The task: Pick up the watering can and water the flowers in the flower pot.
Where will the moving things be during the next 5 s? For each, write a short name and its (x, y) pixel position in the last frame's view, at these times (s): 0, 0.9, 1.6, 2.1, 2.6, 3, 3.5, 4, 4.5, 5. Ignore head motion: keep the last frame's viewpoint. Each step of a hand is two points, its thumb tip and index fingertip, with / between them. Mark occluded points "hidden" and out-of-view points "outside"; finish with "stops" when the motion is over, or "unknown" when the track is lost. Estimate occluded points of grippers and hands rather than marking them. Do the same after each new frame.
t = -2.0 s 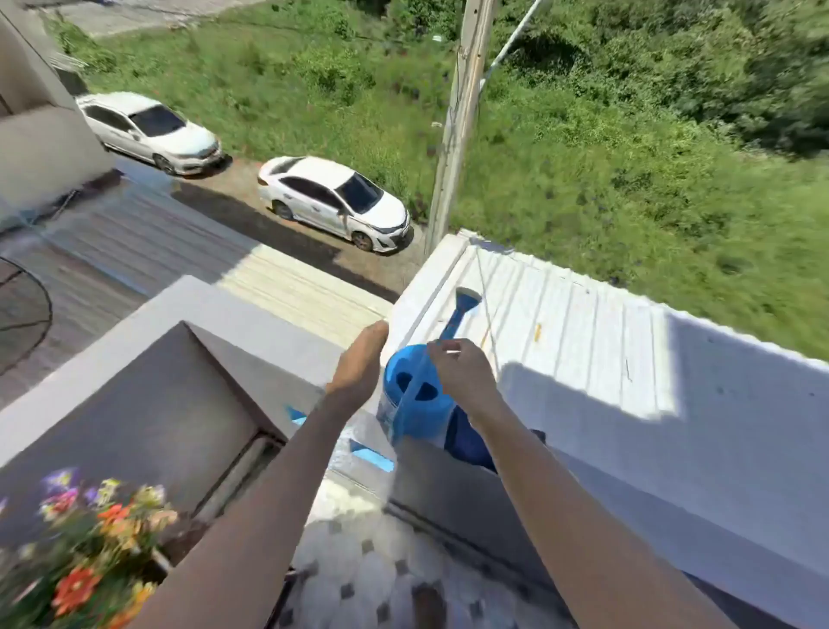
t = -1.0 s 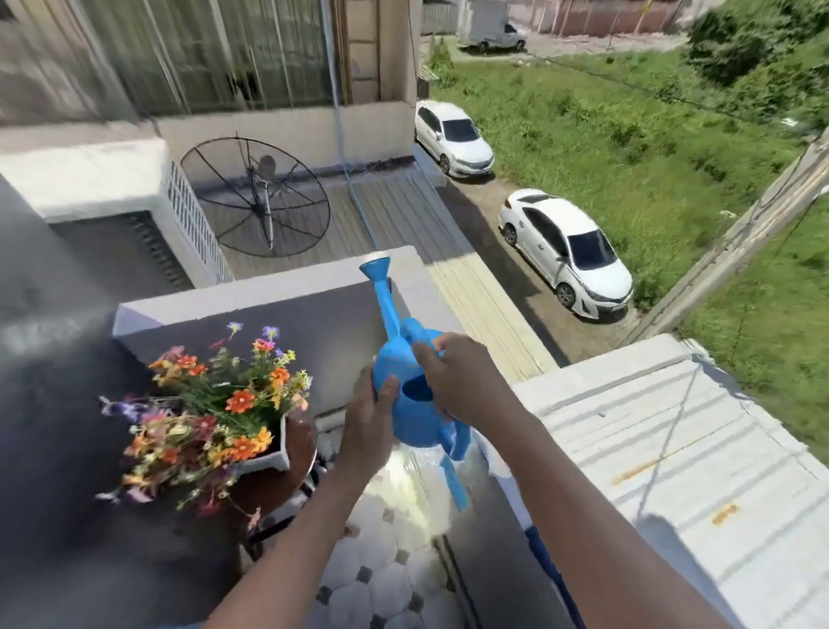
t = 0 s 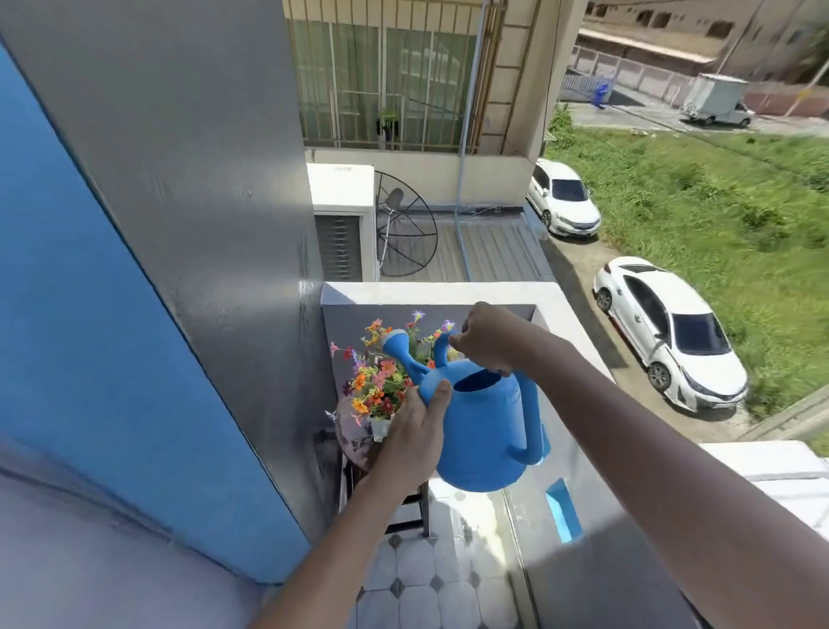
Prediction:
blue watering can: (477, 421) (481, 438) (480, 468) (510, 486) (550, 486) (542, 445) (547, 429) (519, 441) (473, 471) (463, 457)
left hand: (446, 378)/(447, 393) (447, 394)/(444, 405) (446, 427)/(441, 432) (478, 439)/(475, 446) (522, 430)/(511, 433) (513, 387)/(507, 401) (527, 368)/(518, 390) (489, 383)/(483, 403) (443, 419)/(439, 433) (448, 412)/(445, 399)
right hand: (455, 338)/(470, 346) (452, 348)/(471, 350) (442, 369)/(467, 380) (482, 389)/(501, 401) (521, 380)/(548, 400) (526, 351)/(546, 362) (540, 341)/(555, 358) (502, 346)/(524, 359) (449, 371)/(474, 389) (472, 395)/(478, 411)

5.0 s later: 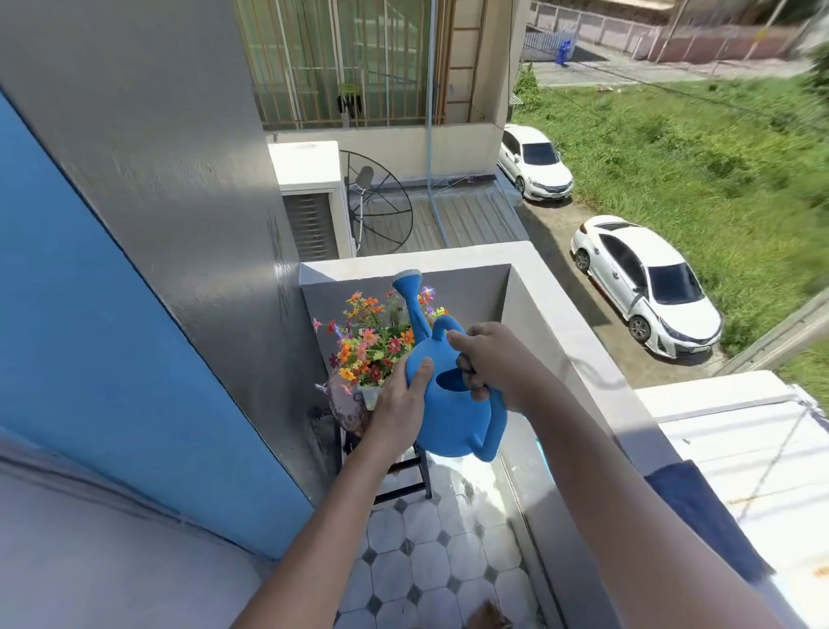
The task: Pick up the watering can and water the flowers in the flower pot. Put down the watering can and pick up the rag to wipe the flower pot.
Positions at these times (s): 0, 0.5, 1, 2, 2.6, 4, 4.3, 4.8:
blue watering can: (448, 396) (557, 363) (642, 363) (641, 390) stops
dark blue rag: (706, 519) (706, 519) (706, 519) (706, 519) (707, 533) (618, 442) (520, 414) (469, 384)
white pot of colorful flowers: (372, 350) (372, 350) (372, 350) (372, 350) (372, 350) (372, 350) (372, 350) (372, 372)
left hand: (429, 356)/(427, 348) (570, 327)/(554, 345) (644, 335)/(642, 337) (705, 325)/(702, 319) (705, 512)/(722, 485) (624, 405)/(634, 395) (481, 375)/(483, 383) (409, 387)/(421, 381)
right hand: (450, 338)/(458, 352) (606, 317)/(588, 330) (667, 334)/(657, 333) (728, 383)/(717, 384) (720, 526)/(735, 542) (629, 434)/(621, 432) (532, 408)/(528, 400) (474, 375)/(469, 368)

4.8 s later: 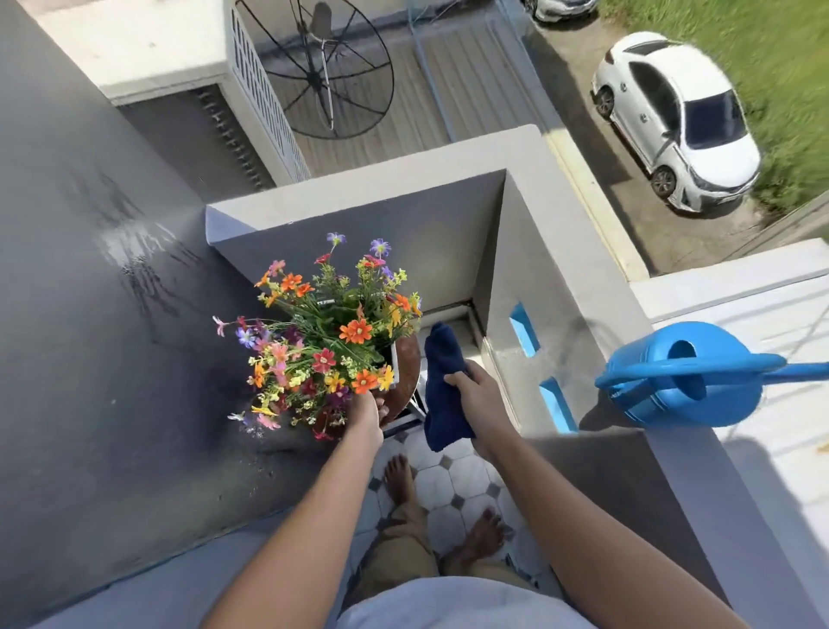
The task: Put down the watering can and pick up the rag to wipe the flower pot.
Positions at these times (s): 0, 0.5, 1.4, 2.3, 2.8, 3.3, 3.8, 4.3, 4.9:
dark blue rag: (444, 386) (406, 373) (463, 271) (444, 299) (503, 200) (457, 280) (518, 191) (484, 261) (564, 246)
white pot of colorful flowers: (330, 348) (330, 324) (299, 186) (306, 171) (327, 172) (312, 156) (336, 155) (319, 150) (352, 161)
left hand: (367, 391)/(380, 384) (347, 371)/(358, 369) (342, 298)/(365, 306) (355, 275)/(378, 283) (380, 283)/(398, 303) (371, 264)/(395, 275) (389, 262)/(416, 270) (388, 251)/(415, 265) (346, 273)/(373, 297)
right hand: (448, 379)/(442, 367) (412, 363)/(404, 352) (453, 277)/(450, 247) (462, 256)/(442, 261) (513, 184)/(499, 194) (482, 223)/(462, 223) (514, 195)/(506, 184) (515, 194)/(492, 180) (558, 157)/(579, 178)

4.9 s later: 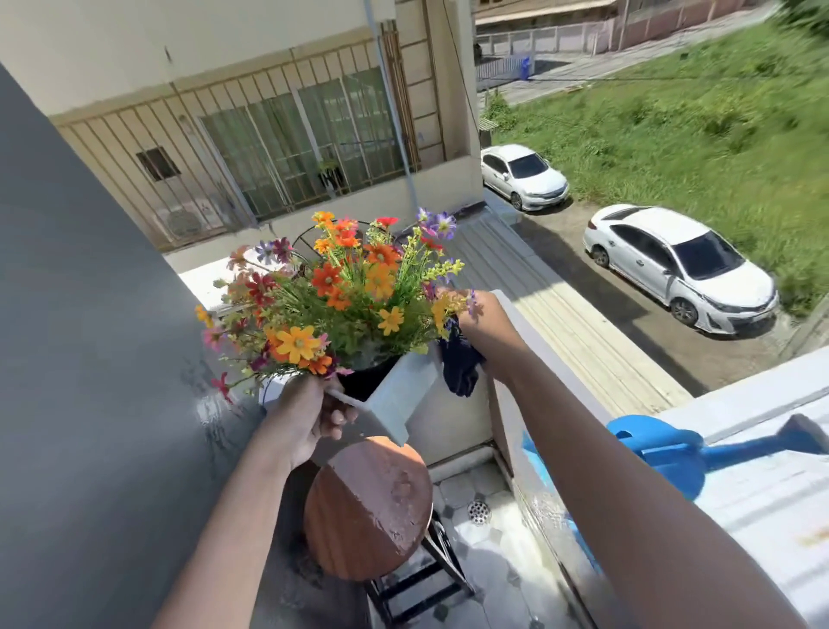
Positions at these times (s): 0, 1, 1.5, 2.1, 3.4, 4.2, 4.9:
dark blue rag: (457, 359) (456, 399) (423, 415) (441, 347) (451, 324) (452, 305) (431, 366)
white pot of colorful flowers: (356, 331) (376, 336) (358, 329) (358, 327) (360, 331) (357, 320) (344, 310)
left hand: (337, 391)/(349, 400) (345, 372)/(337, 386) (393, 364)/(406, 399) (364, 379)/(386, 401) (366, 375)/(377, 385) (377, 384)/(389, 392) (352, 374)/(364, 379)
right hand: (451, 314)/(455, 323) (432, 342)/(448, 341) (409, 361)/(431, 381) (450, 309)/(452, 327) (456, 327)/(459, 309) (448, 304)/(433, 303) (427, 363)/(429, 349)

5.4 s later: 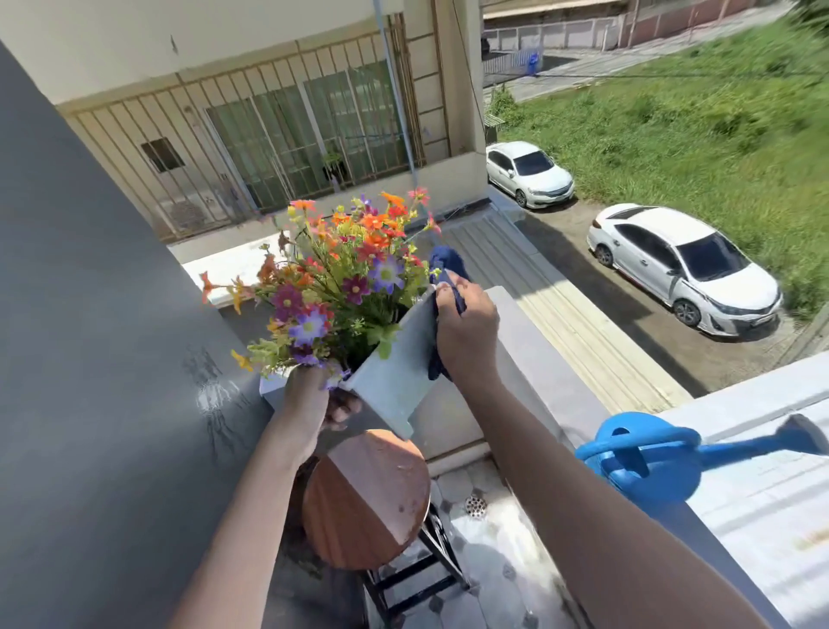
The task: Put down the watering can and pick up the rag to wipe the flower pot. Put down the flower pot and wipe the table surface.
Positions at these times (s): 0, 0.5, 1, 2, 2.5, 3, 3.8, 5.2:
dark blue rag: (444, 292) (464, 378) (439, 365) (430, 312) (415, 350) (400, 319) (371, 424) (327, 512)
white pot of colorful flowers: (356, 315) (374, 339) (379, 320) (338, 308) (325, 305) (305, 315) (270, 347) (278, 382)
left hand: (343, 373)/(354, 393) (313, 378)/(322, 395) (353, 366)/(376, 397) (355, 376)/(374, 386) (342, 376)/(357, 386) (317, 381)/(329, 384) (281, 385)/(284, 384) (286, 418)/(292, 419)
right hand: (446, 291)/(439, 289) (425, 310)/(461, 322) (426, 317)/(444, 338) (408, 322)/(403, 321) (405, 353)/(408, 331) (395, 334)/(399, 316) (370, 432)/(373, 420) (338, 546)/(331, 530)

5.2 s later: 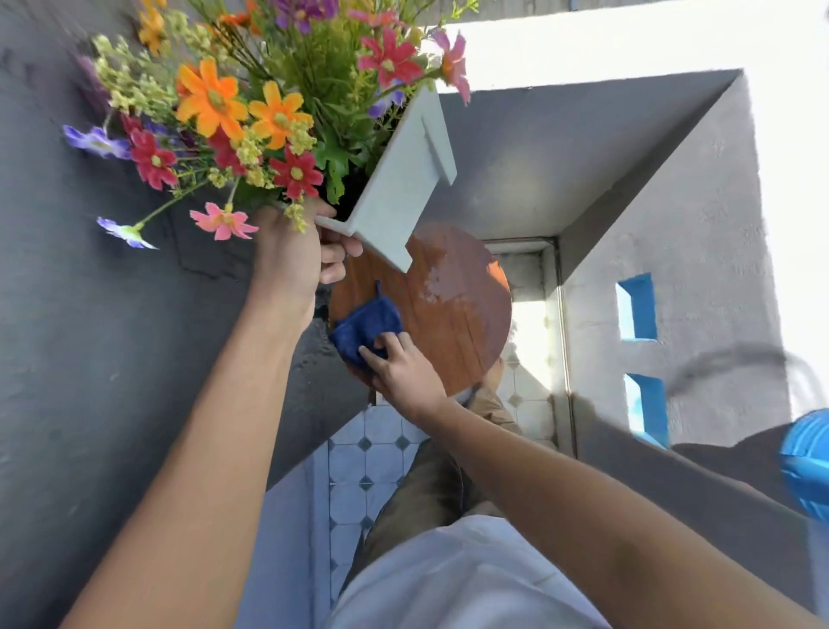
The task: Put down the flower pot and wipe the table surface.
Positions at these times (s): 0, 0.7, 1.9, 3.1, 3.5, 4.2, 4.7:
dark blue rag: (365, 328) (467, 290) (424, 266) (383, 267) (447, 304) (515, 353) (566, 402)
white pot of colorful flowers: (311, 130) (317, 132) (282, 62) (296, 127) (322, 154) (370, 251) (409, 283)
left hand: (324, 217)/(339, 230) (328, 219)/(352, 231) (296, 148)/(301, 156) (312, 202)/(330, 211) (330, 240)/(347, 252) (390, 344)/(406, 335) (454, 364)/(472, 363)
right hand: (377, 374)/(369, 351) (467, 335)/(464, 310) (441, 309)/(430, 282) (391, 313)/(382, 285) (463, 343)/(452, 319) (515, 380)/(510, 358) (582, 402)/(572, 391)

